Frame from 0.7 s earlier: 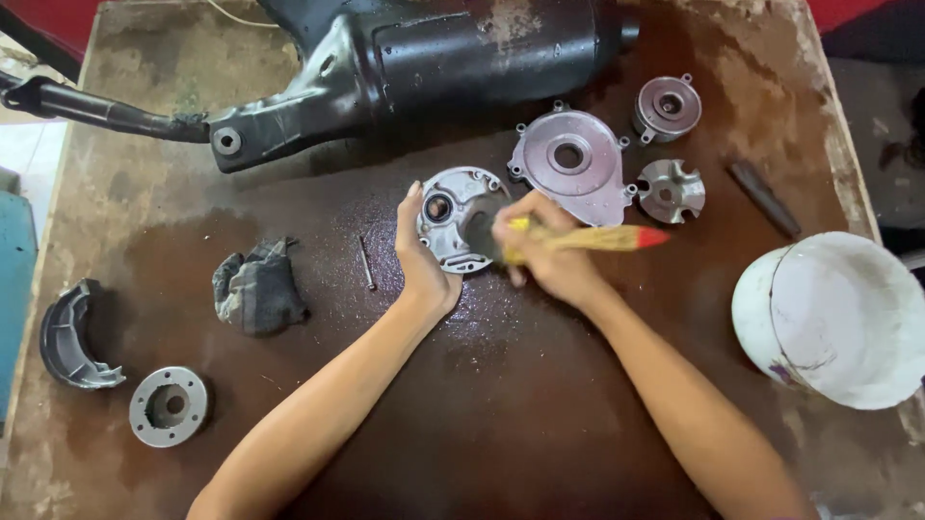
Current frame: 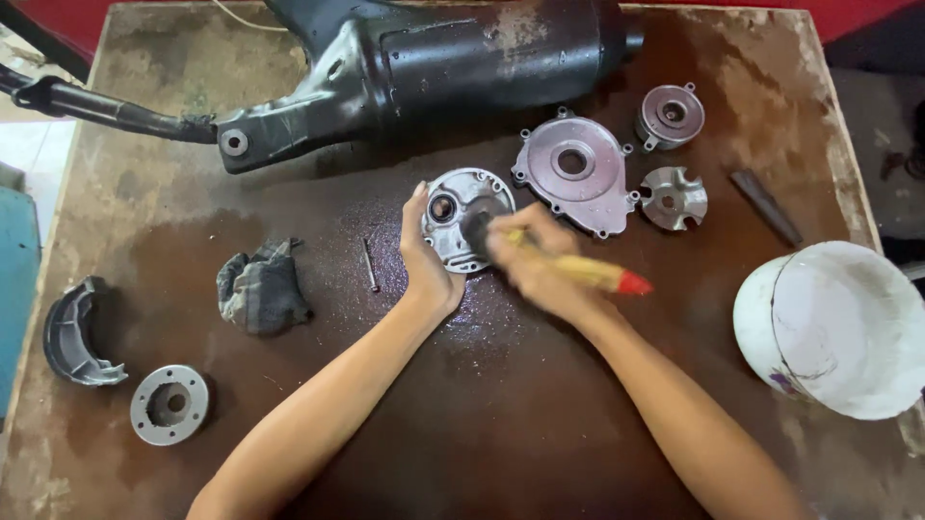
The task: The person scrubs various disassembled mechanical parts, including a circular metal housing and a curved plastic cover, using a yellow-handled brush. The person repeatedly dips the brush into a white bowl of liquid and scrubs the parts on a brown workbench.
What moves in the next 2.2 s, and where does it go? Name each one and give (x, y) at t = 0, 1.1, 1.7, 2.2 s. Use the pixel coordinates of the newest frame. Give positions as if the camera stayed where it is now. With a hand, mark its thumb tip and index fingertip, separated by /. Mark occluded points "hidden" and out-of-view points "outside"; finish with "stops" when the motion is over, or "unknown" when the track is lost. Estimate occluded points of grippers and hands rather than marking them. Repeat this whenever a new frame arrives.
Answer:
yellow-handled brush with red tip: (558, 261) (535, 266) (551, 255) (538, 256)
left hand: (415, 191)/(449, 187) (430, 190)/(448, 194) (436, 189)/(445, 202) (438, 188)/(445, 204)
right hand: (497, 231)/(497, 221) (482, 244)/(478, 217) (484, 241)/(477, 218) (482, 234)/(474, 204)

